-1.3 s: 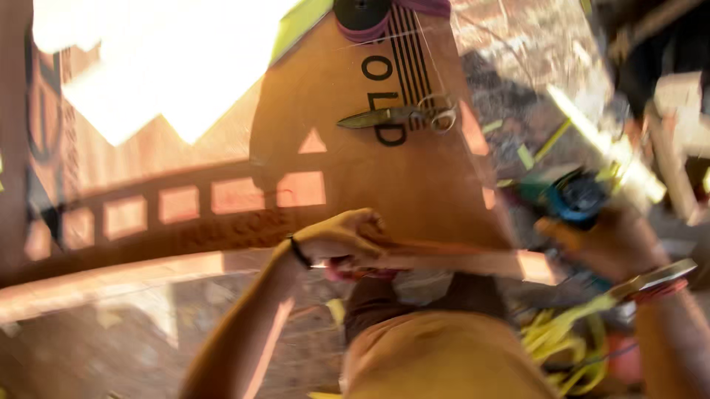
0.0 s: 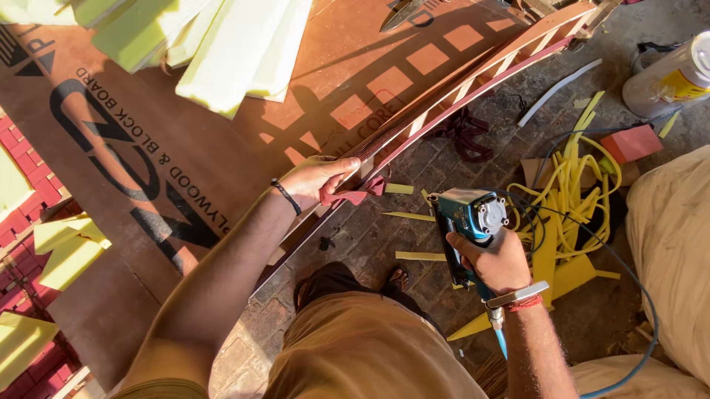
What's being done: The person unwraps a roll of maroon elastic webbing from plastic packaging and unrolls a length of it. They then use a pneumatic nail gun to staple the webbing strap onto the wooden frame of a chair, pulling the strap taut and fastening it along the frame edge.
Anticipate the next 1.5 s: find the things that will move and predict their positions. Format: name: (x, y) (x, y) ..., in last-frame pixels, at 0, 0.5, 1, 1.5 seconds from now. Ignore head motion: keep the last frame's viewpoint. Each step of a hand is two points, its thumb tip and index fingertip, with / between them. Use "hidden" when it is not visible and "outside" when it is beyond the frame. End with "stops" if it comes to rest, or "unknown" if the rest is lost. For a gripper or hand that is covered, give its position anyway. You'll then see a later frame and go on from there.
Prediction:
blue pneumatic nail gun: (470, 222) (332, 327) (279, 387) outside
maroon elastic webbing strap: (357, 195) (275, 283) (203, 350) (182, 376)
left hand: (354, 161)/(340, 177) (258, 234)/(248, 248) (207, 315)/(201, 333) (166, 328)/(156, 350)
right hand: (452, 239)/(459, 240) (312, 344)/(329, 352) outside outside

